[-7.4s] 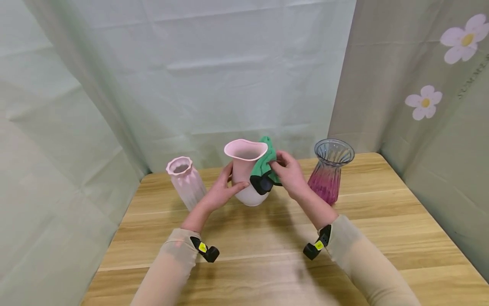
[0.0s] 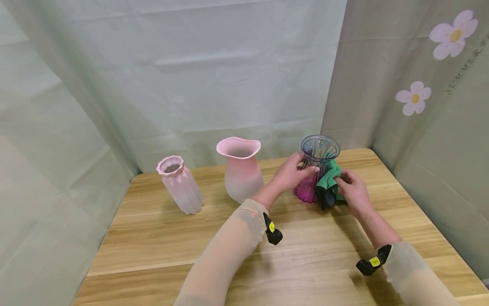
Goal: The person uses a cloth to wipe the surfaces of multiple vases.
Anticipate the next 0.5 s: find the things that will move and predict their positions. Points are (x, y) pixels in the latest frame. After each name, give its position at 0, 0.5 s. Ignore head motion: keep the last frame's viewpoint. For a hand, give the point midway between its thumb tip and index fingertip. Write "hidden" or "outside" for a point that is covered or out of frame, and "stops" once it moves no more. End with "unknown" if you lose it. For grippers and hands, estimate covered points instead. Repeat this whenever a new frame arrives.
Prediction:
green cloth with black trim: (329, 184) (334, 162)
right hand: (326, 174) (331, 158)

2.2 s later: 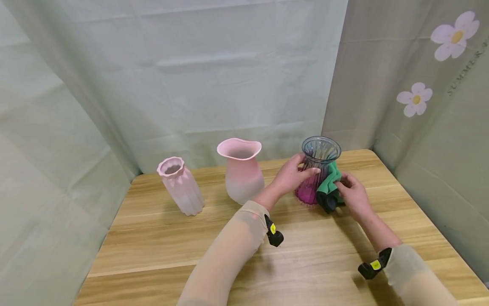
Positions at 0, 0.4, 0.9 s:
green cloth with black trim: (329, 187) (333, 169) (337, 163)
right hand: (327, 178) (330, 162) (333, 157)

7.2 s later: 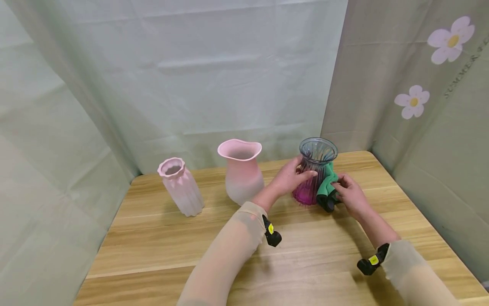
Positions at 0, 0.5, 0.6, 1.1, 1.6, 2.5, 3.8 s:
green cloth with black trim: (327, 187) (326, 183) (327, 180) (337, 160) (347, 164) (352, 168) (332, 162)
right hand: (323, 181) (324, 174) (325, 170) (335, 155) (349, 159) (356, 164) (325, 156)

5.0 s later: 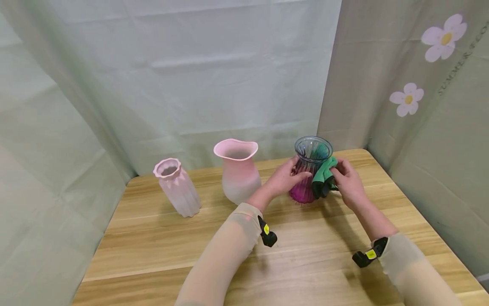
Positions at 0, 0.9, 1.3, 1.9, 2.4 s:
green cloth with black trim: hidden (324, 170) (322, 185) (323, 174) (334, 157)

